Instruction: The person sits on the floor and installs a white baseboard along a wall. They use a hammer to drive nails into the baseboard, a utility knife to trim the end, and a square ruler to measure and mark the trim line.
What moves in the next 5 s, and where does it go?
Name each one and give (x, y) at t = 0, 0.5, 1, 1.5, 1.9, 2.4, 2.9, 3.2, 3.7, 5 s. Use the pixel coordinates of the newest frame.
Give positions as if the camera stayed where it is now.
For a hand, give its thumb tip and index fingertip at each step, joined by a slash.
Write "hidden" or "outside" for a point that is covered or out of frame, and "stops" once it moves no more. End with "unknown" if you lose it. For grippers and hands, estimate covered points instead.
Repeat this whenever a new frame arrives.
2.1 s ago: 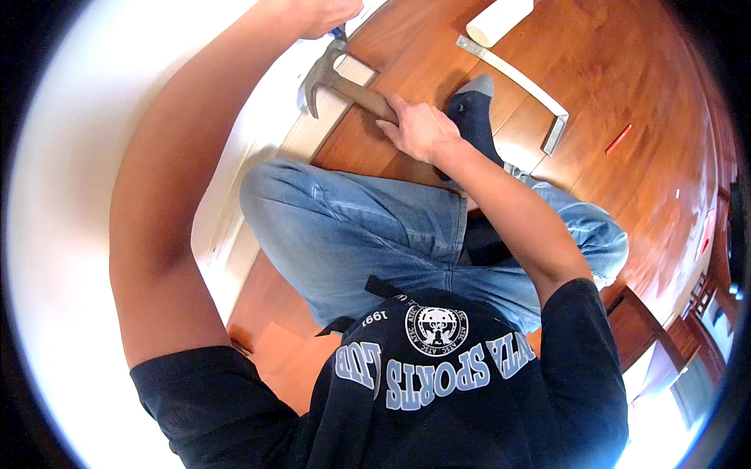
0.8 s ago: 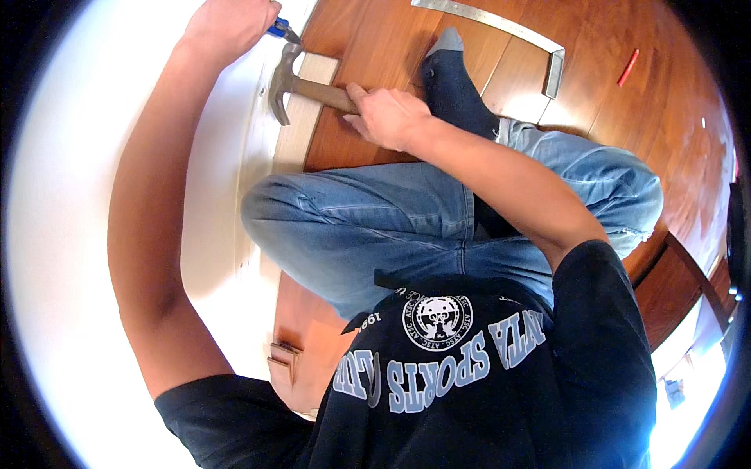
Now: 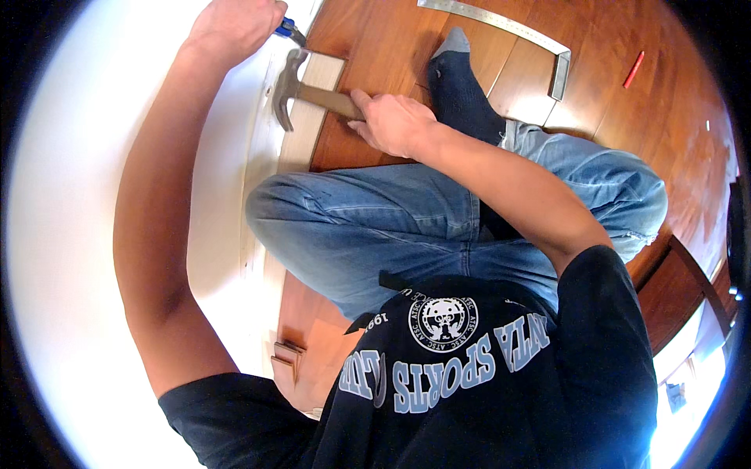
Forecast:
claw hammer with wooden handle: (329, 101) (329, 93) (327, 108) (327, 112) (328, 93) (327, 98) (343, 70) (332, 93) (325, 103) (330, 91)
right hand: (356, 124)/(365, 107) (356, 120)/(364, 100) (357, 126)/(363, 104) (357, 128)/(364, 106) (356, 119)/(363, 97) (356, 124)/(363, 103) (370, 99)/(379, 79) (361, 117)/(369, 97) (354, 124)/(360, 103) (358, 113)/(362, 91)

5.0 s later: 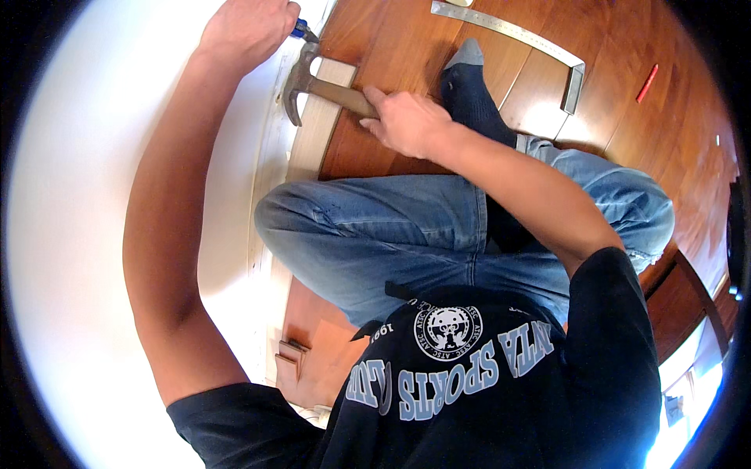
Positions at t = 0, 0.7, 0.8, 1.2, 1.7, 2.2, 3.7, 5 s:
claw hammer with wooden handle: (341, 96) (341, 92) (340, 92) (335, 104) (370, 76) (561, 228) (391, 210) (374, 82)
left hand: (284, 18)/(271, 18) (283, 16)/(271, 15) (285, 17)/(273, 16) (285, 15)/(275, 14) (287, 16)/(276, 15) (285, 14)/(283, 9) (277, 134)/(274, 121) (331, 270)/(329, 265)
right hand: (370, 121)/(375, 97) (370, 116)/(373, 87) (371, 117)/(374, 89) (371, 125)/(375, 99) (397, 110)/(410, 90) (549, 270)/(564, 230) (444, 199)/(449, 159) (428, 74)/(436, 49)

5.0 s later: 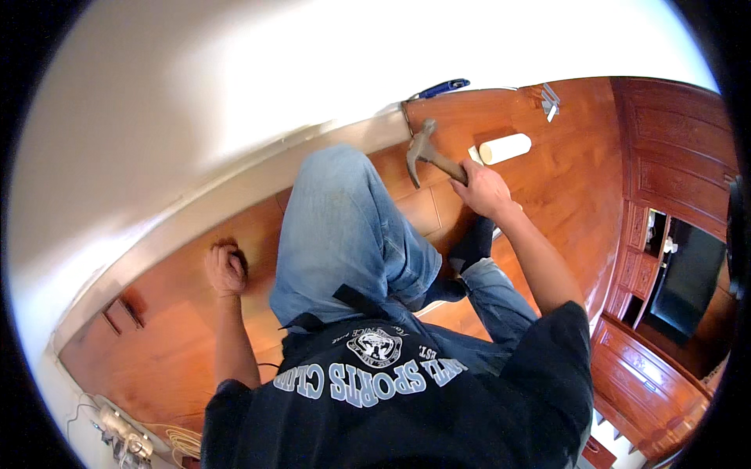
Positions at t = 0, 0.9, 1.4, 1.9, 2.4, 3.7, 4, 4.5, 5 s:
claw hammer with wooden handle: (444, 163) (418, 174) (418, 178) (405, 166) (401, 158) (403, 179) stops
blue utility knife: (439, 89) (439, 89) (434, 98) (429, 95) (456, 102) (435, 86) stops
left hand: (231, 255)/(232, 250) (434, 127)/(452, 121) (426, 91)/(429, 88) (424, 84)/(429, 82) (442, 93)/(462, 87) (424, 97)/(446, 83) stops
right hand: (453, 180)/(464, 171) (415, 190)/(423, 183) (411, 192)/(418, 184) (400, 181)/(399, 175) (391, 175)/(396, 168) (416, 95)/(419, 90) (418, 94)/(420, 89) (416, 97)/(418, 94) (416, 93)/(413, 96)

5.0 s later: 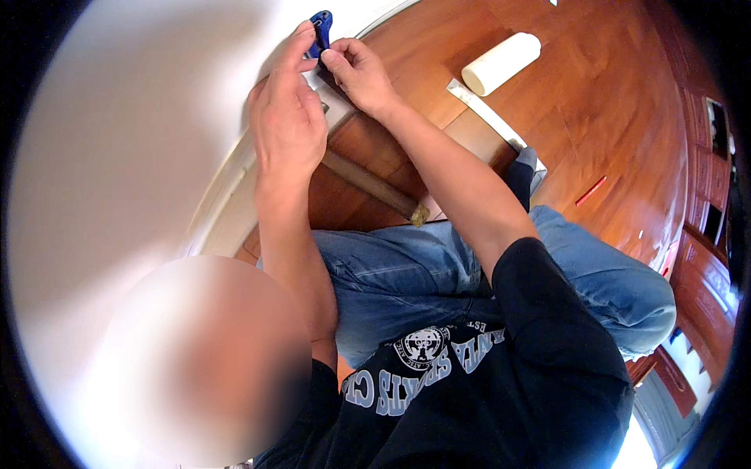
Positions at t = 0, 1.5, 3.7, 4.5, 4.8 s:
claw hammer with wooden handle: (358, 177) (358, 177) hidden (514, 31) (429, 134)
blue utility knife: (320, 36) (298, 53) hidden hidden hidden
left hand: (296, 78)/(307, 31) (275, 133)/(279, 129) (311, 39)/(288, 76) (302, 45)/(286, 81) (303, 43)/(286, 77)
right hand: (320, 57)/(324, 58) (323, 26)/(295, 8) unknown

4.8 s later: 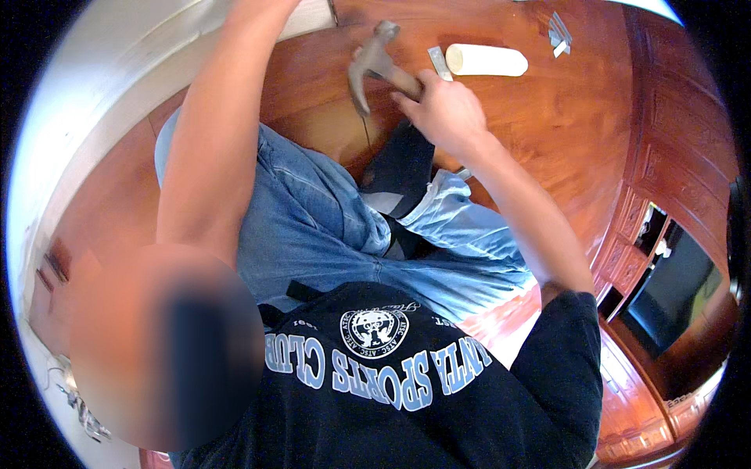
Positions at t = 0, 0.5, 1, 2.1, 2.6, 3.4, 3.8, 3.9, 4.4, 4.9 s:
claw hammer with wooden handle: (401, 80) (318, 33) (315, 22) (308, 21) (305, 39) (308, 44) (282, 46) (328, 20) (307, 20) (294, 26)
right hand: (400, 97)/(420, 86) (322, 52)/(338, 44) (309, 48)/(325, 39) (297, 47)/(313, 40) (304, 64)/(321, 50) (307, 62)/(324, 46) (287, 62)/(304, 47) (315, 43)/(333, 32) (295, 45)/(313, 31) (293, 44)/(309, 33)

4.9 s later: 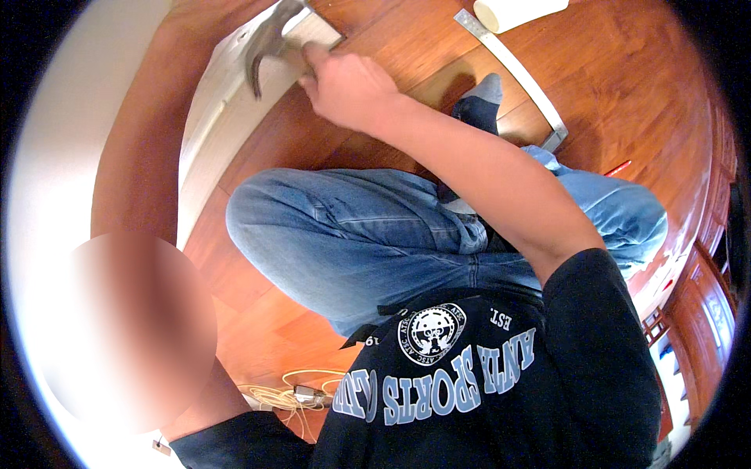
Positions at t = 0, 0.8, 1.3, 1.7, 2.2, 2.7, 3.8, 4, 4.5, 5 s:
claw hammer with wooden handle: (297, 62) (310, 54) (453, 138) (485, 151) (492, 148) (487, 143) (493, 142) (489, 139) (486, 144) (507, 134)
blue utility knife: hidden hidden hidden (268, 9) (253, 27) outside (274, 17) (270, 28) outside outside
left hand: outside outside outside (241, 39)/(251, 14) (239, 34)/(229, 40) outside (266, 36)/(271, 22) (272, 41)/(268, 34) (289, 0)/outside (263, 22)/(257, 1)
right hand: (310, 75)/(321, 56) (313, 73)/(331, 57) (447, 162)/(452, 119) (479, 168)/(474, 134) (480, 157)/(473, 125) (479, 151)/(471, 128) (483, 145)/(479, 121) (478, 144)/(476, 126) (473, 154)/(468, 126) (493, 144)/(492, 119)

